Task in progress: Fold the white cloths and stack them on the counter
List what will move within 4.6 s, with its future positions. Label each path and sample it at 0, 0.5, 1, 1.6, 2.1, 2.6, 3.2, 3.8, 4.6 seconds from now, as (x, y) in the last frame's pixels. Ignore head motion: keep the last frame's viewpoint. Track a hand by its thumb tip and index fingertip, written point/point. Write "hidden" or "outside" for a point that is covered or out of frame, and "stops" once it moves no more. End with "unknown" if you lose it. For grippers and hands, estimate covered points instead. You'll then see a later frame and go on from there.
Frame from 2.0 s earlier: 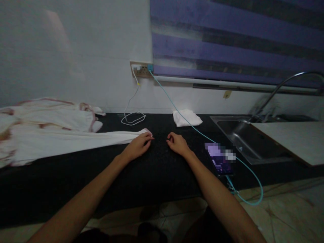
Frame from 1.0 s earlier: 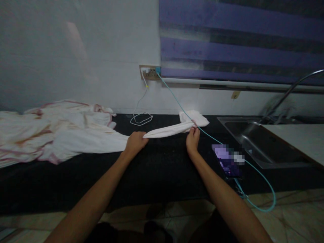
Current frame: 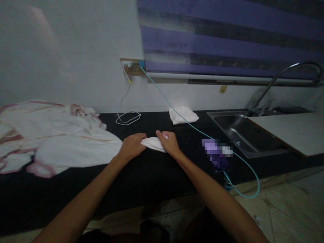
white shirt with pink trim: (86, 151) (74, 147) (102, 147) (109, 147) (109, 146) (109, 147) (110, 147) (113, 141) (130, 145)
left hand: (143, 142)/(144, 142) (113, 130)/(107, 133) (144, 139)/(140, 146) (152, 144)/(148, 148) (148, 141)/(149, 138) (144, 144)/(142, 148) (152, 139)/(151, 135) (136, 145)/(136, 146) (115, 119)/(128, 119)
right hand: (156, 132)/(162, 141) (155, 138)/(161, 142) (149, 148)/(150, 139) (153, 145)/(154, 149) (152, 140)/(152, 145) (147, 143)/(153, 148) (157, 133)/(159, 137) (170, 126)/(170, 129) (163, 130)/(167, 124)

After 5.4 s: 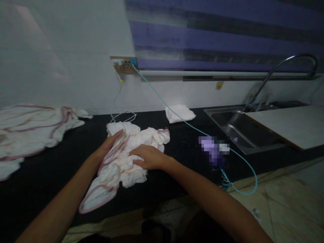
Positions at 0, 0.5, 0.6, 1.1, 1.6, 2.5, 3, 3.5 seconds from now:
white shirt with pink trim: (127, 159) (130, 165) (133, 167) (135, 168) (135, 164) (136, 165) (127, 160) (124, 160)
right hand: (132, 164)/(128, 158) (133, 156)/(139, 157) (134, 153)/(140, 155) (133, 163)/(138, 155) (136, 151)/(139, 150) (137, 151)/(142, 154) (141, 144)/(139, 141) (156, 138)/(158, 129)

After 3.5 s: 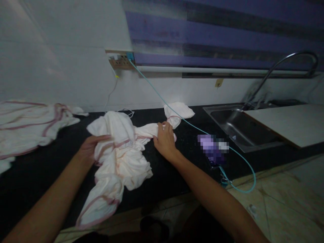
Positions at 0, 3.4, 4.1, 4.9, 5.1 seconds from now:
white shirt with pink trim: (122, 159) (130, 174) (133, 168) (130, 168) (135, 168)
right hand: (155, 136)/(157, 127) (146, 137)/(145, 129) (174, 121)/(173, 116) (153, 144)/(152, 137) (149, 154)/(150, 149)

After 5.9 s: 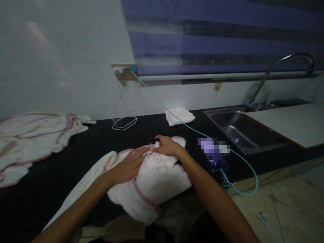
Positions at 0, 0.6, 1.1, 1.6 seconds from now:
white shirt with pink trim: (144, 179) (145, 176) (144, 173) (143, 171)
left hand: (145, 165)/(153, 154) (136, 145)/(132, 153) (139, 138)/(140, 141) (133, 131)/(128, 134)
right hand: (153, 151)/(153, 141) (170, 123)/(170, 119) (175, 129)/(175, 125) (155, 130)/(159, 139)

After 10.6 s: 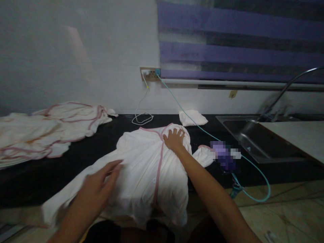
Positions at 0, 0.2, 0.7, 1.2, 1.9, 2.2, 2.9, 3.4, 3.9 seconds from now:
white shirt with pink trim: (144, 174) (147, 174) (144, 171) (145, 169) (148, 165) (148, 164) (150, 161) (142, 168) (143, 169)
left hand: (123, 169)/(125, 164) (158, 157)/(158, 148) (146, 153)/(139, 143) (145, 138)/(144, 131) (159, 128)/(158, 128) (164, 127)/(165, 126) (167, 125)/(159, 129) (177, 137)/(175, 138) (178, 139)/(176, 134)
right hand: (164, 135)/(170, 131) (167, 133)/(170, 131) (168, 134)/(170, 129) (167, 136)/(171, 133) (168, 131)/(167, 133) (168, 131)/(167, 133) (167, 128)/(171, 137) (193, 147)/(193, 147) (201, 154)/(202, 150)

